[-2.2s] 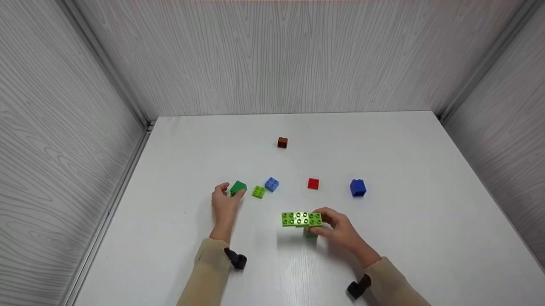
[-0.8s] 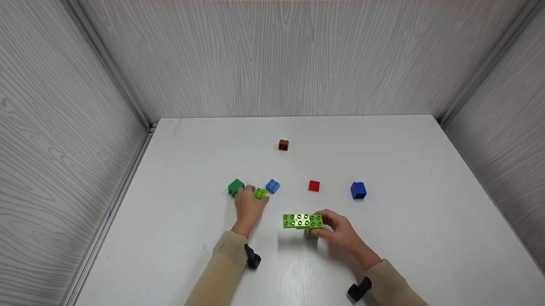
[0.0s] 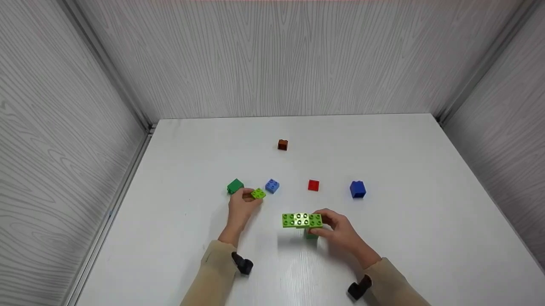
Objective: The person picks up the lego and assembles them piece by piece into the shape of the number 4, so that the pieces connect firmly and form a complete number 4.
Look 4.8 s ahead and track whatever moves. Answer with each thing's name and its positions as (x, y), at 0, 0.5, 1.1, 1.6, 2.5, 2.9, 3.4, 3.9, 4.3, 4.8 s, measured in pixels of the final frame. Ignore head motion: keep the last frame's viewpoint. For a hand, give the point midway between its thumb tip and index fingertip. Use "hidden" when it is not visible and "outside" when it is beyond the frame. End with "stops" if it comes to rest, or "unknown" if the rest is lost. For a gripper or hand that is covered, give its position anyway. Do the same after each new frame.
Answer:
small lime green square brick: (258, 194) (265, 203) (277, 218) (280, 222) hidden hidden hidden hidden hidden hidden
left hand: (254, 191) (262, 199) (274, 214) (281, 218) (281, 212) (287, 211) (286, 212) (282, 209) (287, 213) (289, 215)

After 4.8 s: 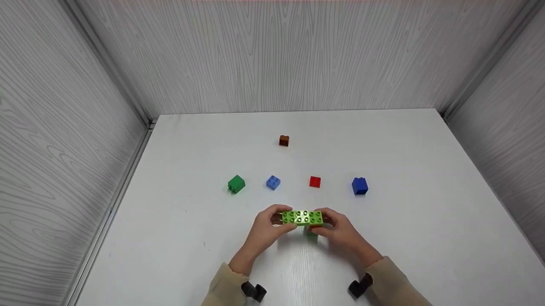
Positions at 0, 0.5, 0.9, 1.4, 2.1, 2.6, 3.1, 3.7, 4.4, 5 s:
red square brick: (315, 182) (315, 182) (315, 182) (315, 182) (314, 184) (312, 185) (313, 186) (320, 193) (317, 211) (317, 213)
right hand: (308, 217) (320, 197) (320, 184) (316, 177) (309, 180) (306, 182) (307, 183) (314, 190) (311, 207) (310, 210)

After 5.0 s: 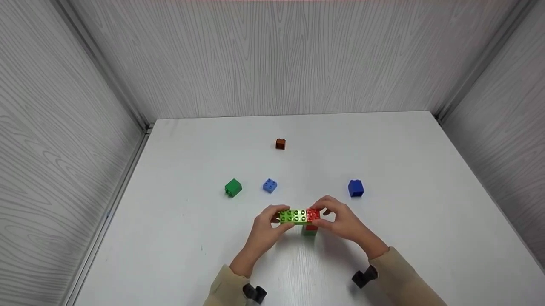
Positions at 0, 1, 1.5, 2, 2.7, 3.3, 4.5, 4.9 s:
right hand: (306, 212) (305, 214) (301, 213) (300, 214) (305, 210) (320, 194) (352, 179) (351, 181)

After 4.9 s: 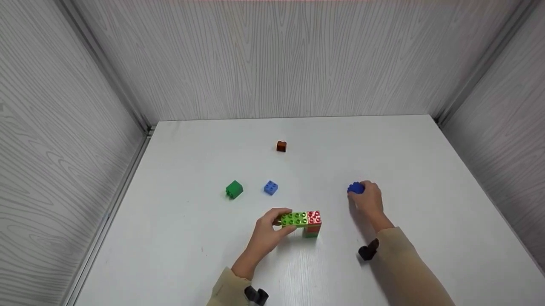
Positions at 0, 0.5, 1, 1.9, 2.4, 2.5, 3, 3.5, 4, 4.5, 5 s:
tall dark blue brick: (356, 189) (351, 186) (336, 194) (318, 208) (316, 211) stops
left hand: (291, 214) (290, 214) (291, 214) (291, 213) (291, 213) (292, 213) (292, 213) (292, 213) (282, 212) (257, 201) (238, 188)
right hand: (352, 184) (346, 182) (332, 189) (314, 204) (312, 205) stops

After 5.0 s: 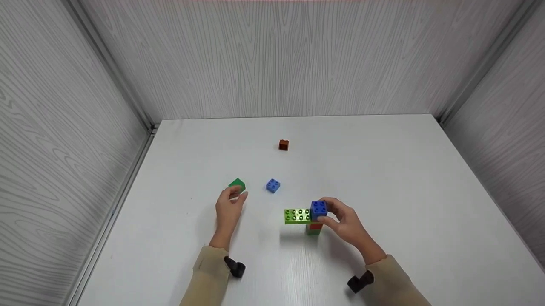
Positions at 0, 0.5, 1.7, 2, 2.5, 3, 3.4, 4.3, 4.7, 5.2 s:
tall dark green brick: (238, 184) (238, 184) (242, 185) (253, 186) (272, 197) (283, 204) (288, 205) (291, 208) stops
left hand: (240, 186) (231, 181) (238, 182) (248, 183) (268, 193) (281, 199) (289, 201) stops

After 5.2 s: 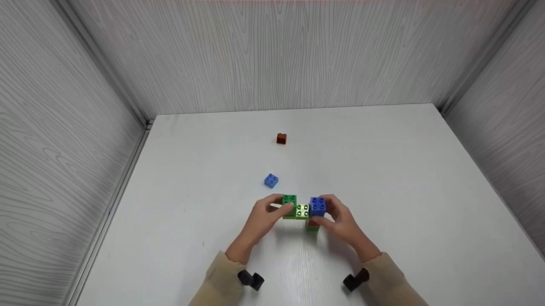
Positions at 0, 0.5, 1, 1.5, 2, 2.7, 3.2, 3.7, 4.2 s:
left hand: (288, 197) (288, 199) (288, 200) (285, 199) (275, 189) (267, 176) (269, 175) (267, 176) (272, 175)

